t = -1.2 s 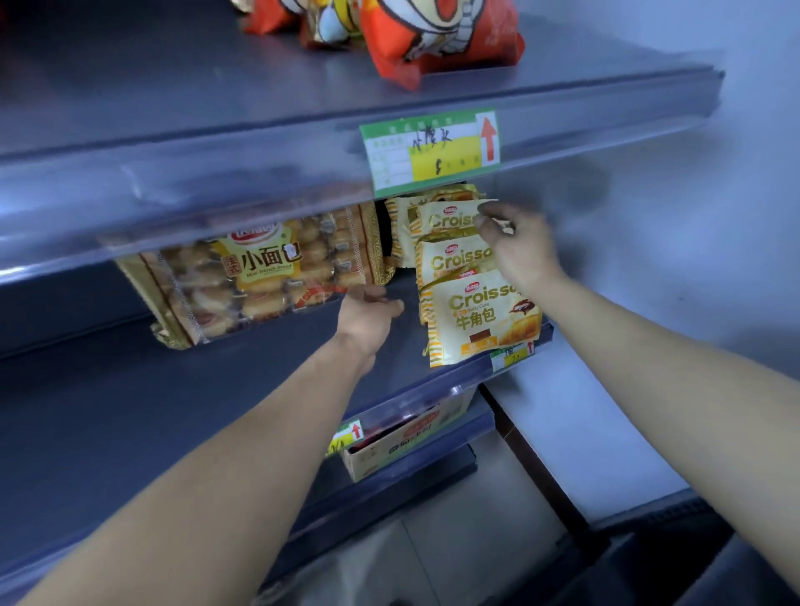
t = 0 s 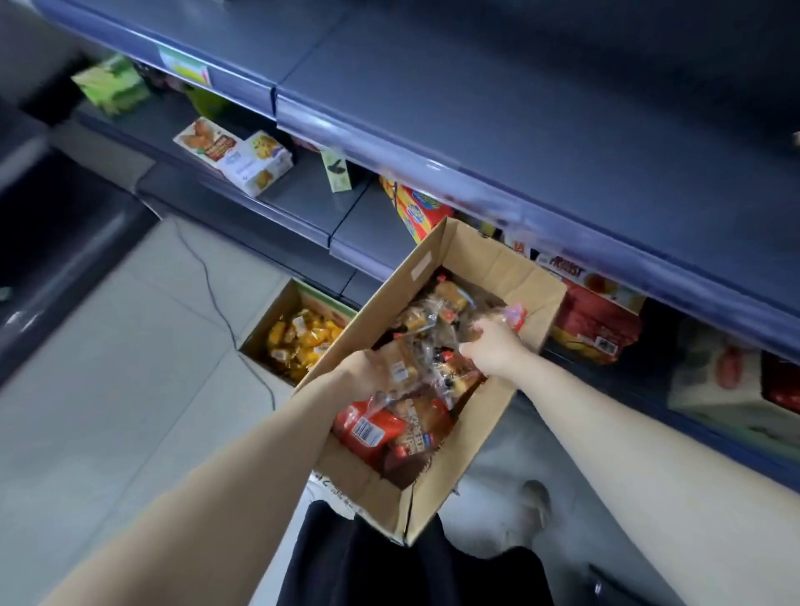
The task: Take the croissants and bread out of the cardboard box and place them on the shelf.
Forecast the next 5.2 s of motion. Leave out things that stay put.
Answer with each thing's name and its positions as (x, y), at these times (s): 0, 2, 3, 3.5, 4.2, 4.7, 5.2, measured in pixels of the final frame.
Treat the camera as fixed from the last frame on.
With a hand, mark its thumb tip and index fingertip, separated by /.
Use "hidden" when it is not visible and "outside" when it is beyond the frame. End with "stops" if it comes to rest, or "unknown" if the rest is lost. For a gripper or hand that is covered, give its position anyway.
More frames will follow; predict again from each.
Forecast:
pink red bean bread packet: (502, 320) (478, 332) (751, 151) outside (734, 77) (727, 80) (720, 84)
pink red bean bread packet: (369, 429) (369, 435) (573, 129) (599, 46) (640, 71) (698, 132) (707, 166)
left hand: (384, 381)/(384, 370) (375, 388)/(377, 397) (513, 106)/(528, 100) (592, 58)/(611, 41) (650, 84)/(680, 65) (695, 156)/(728, 160) (632, 146)/(654, 146)
right hand: (459, 346)/(470, 330) (499, 307)/(496, 312) outside outside outside outside outside

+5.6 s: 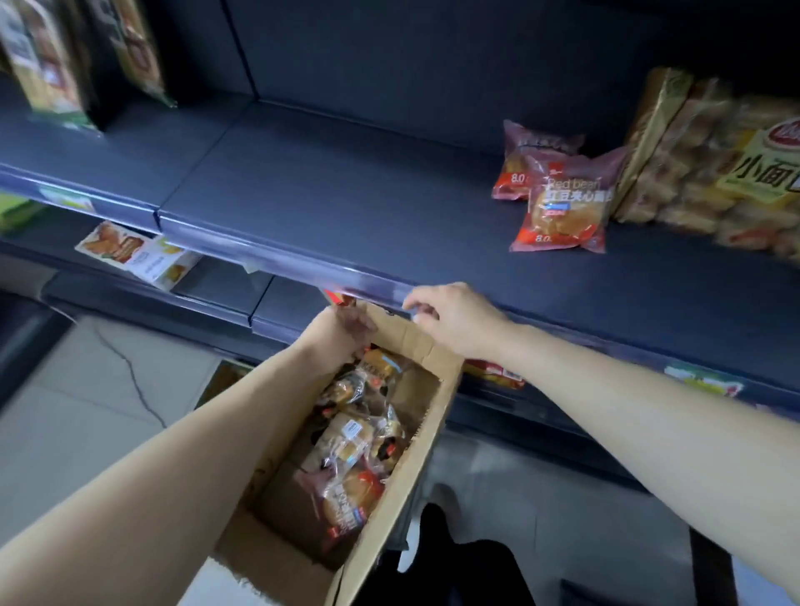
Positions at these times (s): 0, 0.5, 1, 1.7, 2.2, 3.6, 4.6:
pink red bean bread packet: (349, 499) (349, 499) (343, 495) (361, 285) (499, 212) (540, 247) (536, 246)
left hand: (353, 339)/(369, 340) (322, 485)/(324, 471) (329, 493)/(316, 484) (321, 296)/(313, 288) (457, 224)/(452, 222) (597, 218)/(623, 169) (336, 428)/(338, 396)
right hand: (417, 310)/(402, 306) (360, 455)/(351, 443) (374, 402)/(385, 390) (437, 229)/(435, 254) (584, 162)/(566, 184) (673, 197)/(659, 203) (379, 397)/(381, 396)

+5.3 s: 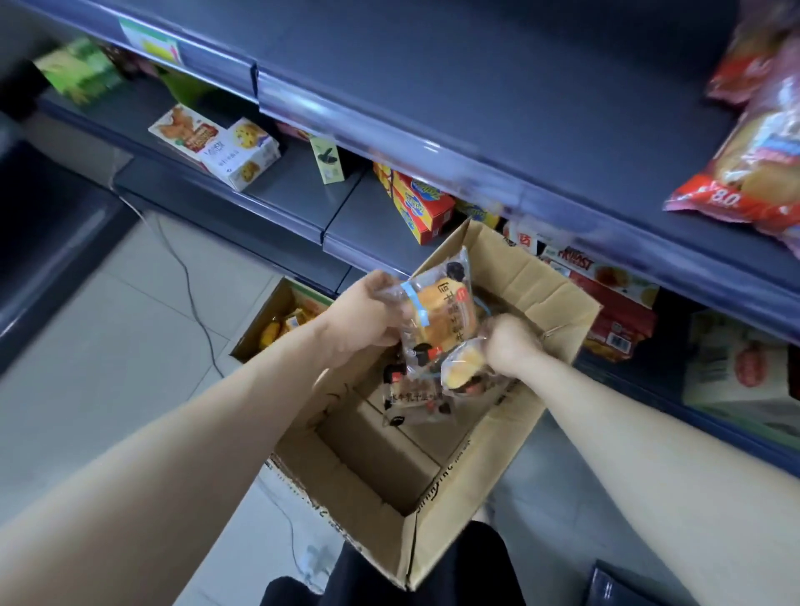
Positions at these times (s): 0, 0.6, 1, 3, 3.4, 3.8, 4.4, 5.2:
clear milk toast packet: (465, 365) (720, 103) outside outside stops
clear milk toast packet: (435, 311) (448, 20) outside (681, 35) (688, 15) stops
clear milk toast packet: (466, 308) (466, 308) (466, 308) (466, 308) (466, 308) (463, 308) (460, 308) (694, 189)
clear milk toast packet: hidden (424, 337) (424, 337) (424, 337) (424, 337) (427, 340) (431, 344) (497, 218)
left hand: (407, 317)/(411, 297) outside outside (696, 9)/outside (535, 55)/(551, 42) (467, 287)/(482, 285) (435, 347)/(431, 335) (487, 168)/(488, 174)
right hand: (475, 339)/(480, 340) outside outside outside (727, 24)/(706, 10) (485, 322)/(487, 323) (468, 306)/(473, 319) (687, 181)/(729, 174)

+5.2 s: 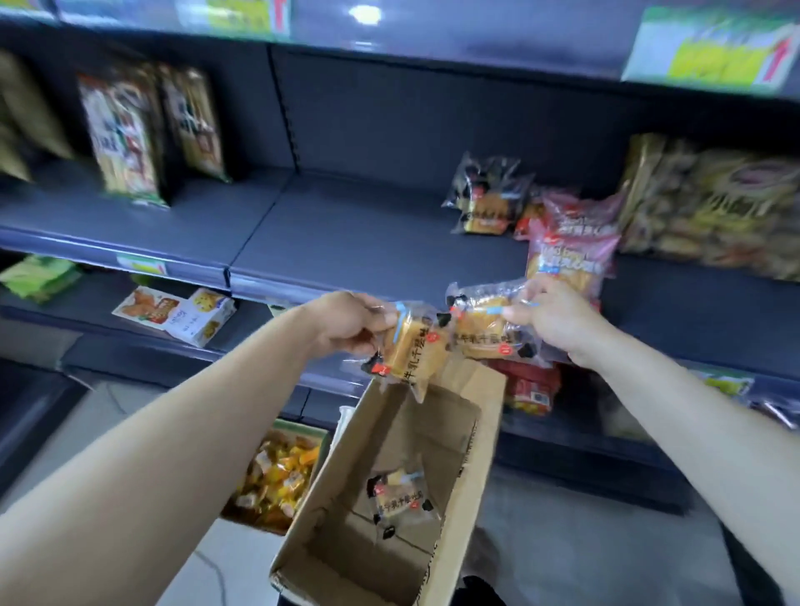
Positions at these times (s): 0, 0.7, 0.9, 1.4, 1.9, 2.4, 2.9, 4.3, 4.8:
clear milk toast packet: (490, 321) (475, 216) (466, 210) (486, 207) (486, 207) (489, 209) (466, 217) stops
clear milk toast packet: (410, 344) (406, 275) (405, 261) (423, 245) (475, 251) (478, 242) stops
clear milk toast packet: (400, 497) (400, 497) (400, 497) (400, 497) (400, 497) (400, 497) (400, 497) (457, 267) (455, 271)
left hand: (395, 320)/(395, 327) (385, 254)/(394, 262) (384, 243)/(393, 248) (403, 230)/(413, 227) (477, 223)/(490, 228) (479, 209)/(488, 191) (398, 316)/(413, 313) (389, 270)/(407, 268) (392, 289)/(405, 288)
right hand: (499, 307)/(516, 301) (488, 216)/(491, 201) (482, 213)/(485, 205) (498, 195)/(502, 174) (533, 192)/(524, 179) (539, 235)/(522, 226) (412, 418)/(409, 415) (486, 264)/(494, 264) (491, 255)/(498, 264)

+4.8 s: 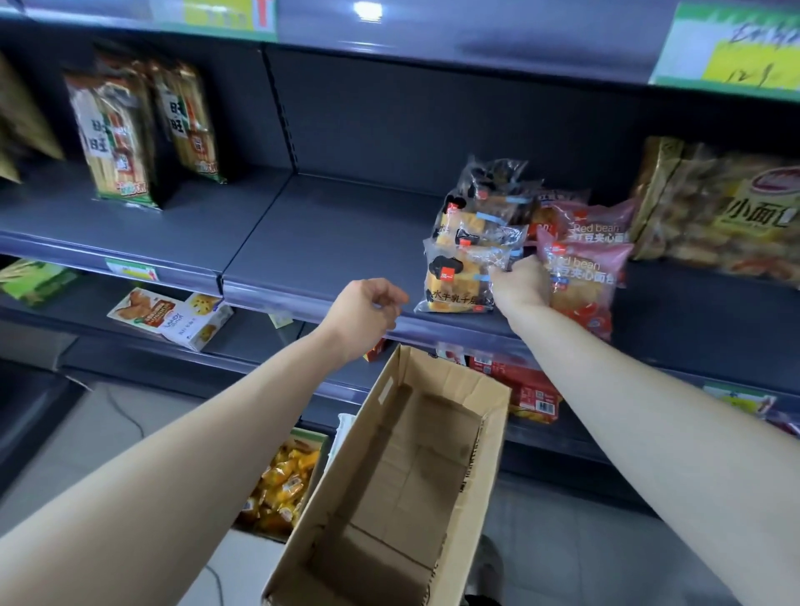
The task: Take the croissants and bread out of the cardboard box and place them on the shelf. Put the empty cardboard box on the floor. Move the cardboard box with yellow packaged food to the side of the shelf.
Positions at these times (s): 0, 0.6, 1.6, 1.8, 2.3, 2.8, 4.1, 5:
long brown cardboard box: (398, 485) (401, 498) (144, 580) outside outside outside outside outside
green-striped cardboard box of yellow snacks: (282, 485) (282, 485) (282, 485) (282, 485) (282, 485) (282, 485) (266, 480) (121, 490)
left hand: (392, 303)/(405, 301) (365, 433)/(336, 423) outside outside outside outside (211, 496)/(217, 481) outside/(14, 495)
right hand: (497, 264)/(504, 274) (462, 453)/(480, 448) (66, 576)/(137, 527) outside/(25, 575) outside outside (310, 493)/(318, 489) (237, 500)/(246, 492)

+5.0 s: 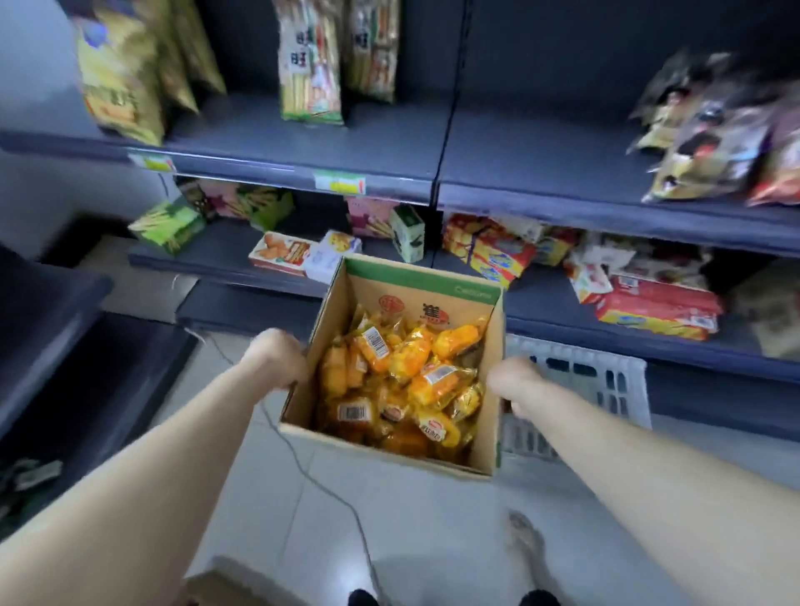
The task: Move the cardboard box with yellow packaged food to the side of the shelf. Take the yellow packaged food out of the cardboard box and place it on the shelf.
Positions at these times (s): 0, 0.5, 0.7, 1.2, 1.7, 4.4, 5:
green-striped cardboard box of yellow snacks: (400, 369) (583, 377) (596, 383) (601, 377) stops
small yellow wrapped cake: (372, 345) (372, 345) (372, 345) (583, 353) (582, 364) (486, 95) (484, 94)
small yellow wrapped cake: (436, 382) (436, 382) (436, 382) (640, 386) (628, 397) (563, 82) (550, 84)
left hand: (294, 373)/(304, 374) (509, 369)/(517, 374) (530, 379)/(540, 383) (587, 365)/(579, 345) (599, 344)/(581, 353) (482, 84)/(461, 74) (479, 88)/(450, 68)
right hand: (500, 380)/(495, 378) (730, 404)/(721, 403) (729, 399)/(715, 400) (646, 384)/(650, 371) (628, 411)/(628, 379) (573, 89)/(567, 78) (568, 78)/(584, 66)

